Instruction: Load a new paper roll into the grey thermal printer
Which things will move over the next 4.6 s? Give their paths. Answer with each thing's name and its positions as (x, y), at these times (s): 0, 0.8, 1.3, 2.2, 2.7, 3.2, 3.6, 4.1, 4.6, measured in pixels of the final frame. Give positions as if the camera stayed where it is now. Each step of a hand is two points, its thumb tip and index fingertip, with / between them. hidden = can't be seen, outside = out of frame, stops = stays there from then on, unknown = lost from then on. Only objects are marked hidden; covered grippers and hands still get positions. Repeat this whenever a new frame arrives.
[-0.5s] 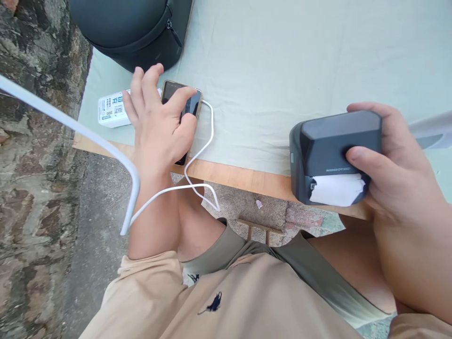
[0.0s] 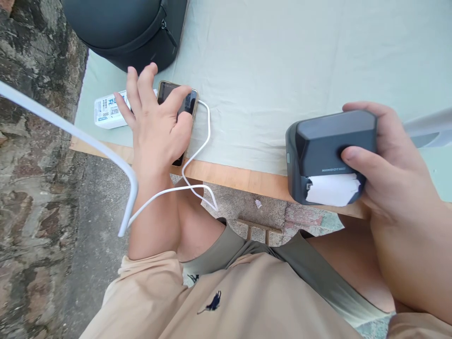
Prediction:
left hand: (182, 123)/(193, 94) (174, 125)/(189, 107) (167, 127)/(183, 105) (172, 125)/(186, 96) (175, 126)/(188, 92) (125, 122)/(132, 86) (114, 127)/(125, 94) (152, 154)/(126, 94) (151, 150)/(123, 100)

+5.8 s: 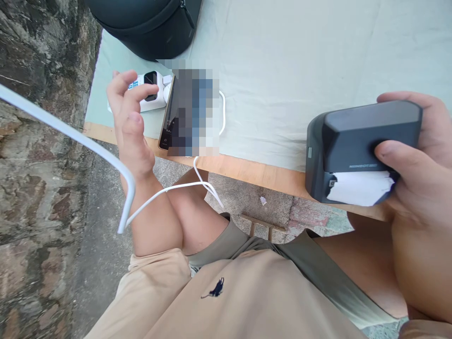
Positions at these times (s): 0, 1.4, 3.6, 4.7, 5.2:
left hand: (135, 133)/(152, 92) (166, 85)/(179, 68) (166, 95)/(182, 71) (170, 127)/(159, 77) (177, 124)/(161, 81)

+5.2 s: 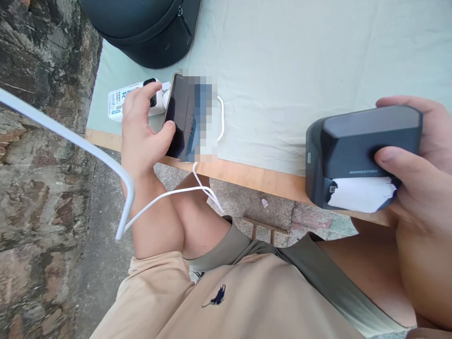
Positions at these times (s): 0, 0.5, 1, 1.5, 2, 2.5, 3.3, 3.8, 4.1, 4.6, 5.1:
left hand: (177, 130)/(161, 88) (147, 118)/(141, 109) (146, 119)/(144, 110) (161, 127)/(173, 107) (169, 125)/(175, 104) (129, 107)/(149, 105) (129, 102)/(157, 103) (130, 107)/(158, 99) (129, 108)/(157, 98) (184, 134)/(161, 91) (158, 121)/(154, 95)
right hand: (368, 154)/(374, 105) (368, 153)/(368, 104) (367, 152)/(370, 105) (358, 149)/(368, 105) (356, 150)/(366, 108) (360, 150)/(368, 107) (359, 147)/(373, 106) (369, 152)/(372, 107) (367, 150)/(373, 106) (364, 150)/(374, 105) (368, 151)/(373, 106)

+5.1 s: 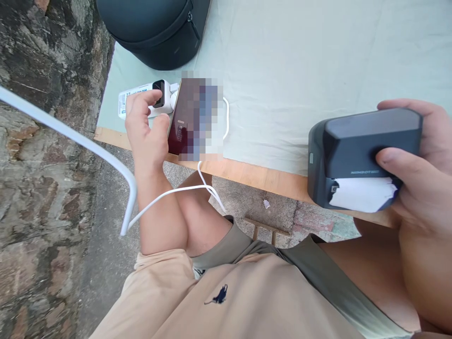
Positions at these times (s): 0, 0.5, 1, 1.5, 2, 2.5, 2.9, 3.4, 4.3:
left hand: (164, 121)/(162, 95) (162, 128)/(169, 104) (170, 137)/(167, 103) (162, 130)/(162, 114) (161, 128)/(158, 119) (162, 126)/(163, 118) (160, 125)/(162, 118) (172, 134)/(166, 116) (165, 130)/(168, 123)

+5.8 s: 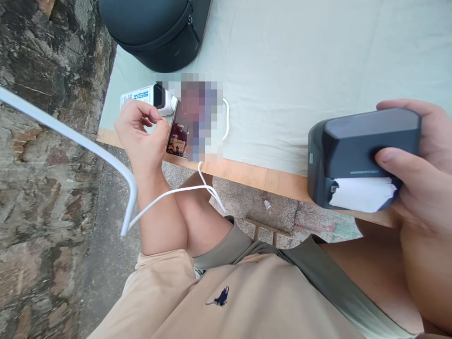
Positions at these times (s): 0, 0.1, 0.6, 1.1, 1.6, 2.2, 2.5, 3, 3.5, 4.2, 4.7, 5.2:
left hand: (161, 127)/(159, 121) (161, 128)/(160, 122) (159, 129)/(160, 121) (159, 128)/(159, 122) (159, 130)/(163, 119) (161, 125)/(165, 117) (157, 125)/(165, 110) (176, 140)/(162, 107) (180, 143)/(172, 109) (189, 137)/(187, 114) (184, 139)/(186, 112) (181, 136)/(187, 121)
right hand: (364, 150)/(374, 109) (365, 150)/(376, 108) (362, 149)/(373, 109) (364, 149)/(373, 108) (368, 140)/(371, 105) (362, 151)/(373, 109) (364, 143)/(372, 108) (361, 150)/(373, 108) (360, 147)/(370, 108) (363, 151)/(373, 108) (363, 141)/(371, 106) (369, 144)/(375, 110)

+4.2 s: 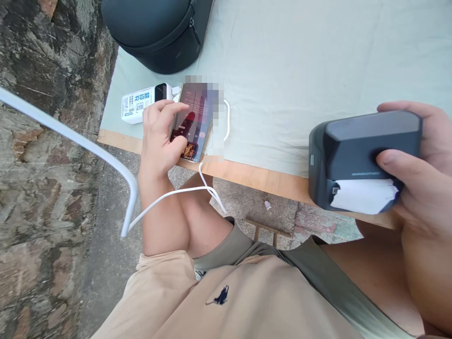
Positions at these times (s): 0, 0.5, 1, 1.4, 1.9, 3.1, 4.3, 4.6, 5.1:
left hand: (190, 138)/(188, 115) (185, 140)/(187, 113) (182, 137)/(188, 122) (192, 131)/(202, 96) (198, 126)/(208, 96) (166, 103)/(183, 85) (150, 112)/(176, 112) (155, 114)/(177, 123) (166, 114)/(183, 115)
right hand: (365, 153)/(374, 110) (365, 143)/(372, 108) (371, 146)/(376, 111) (367, 141)/(374, 105) (373, 155)/(372, 110) (365, 155)/(374, 112) (367, 152)/(377, 110) (368, 154)/(375, 111) (371, 153)/(377, 111)

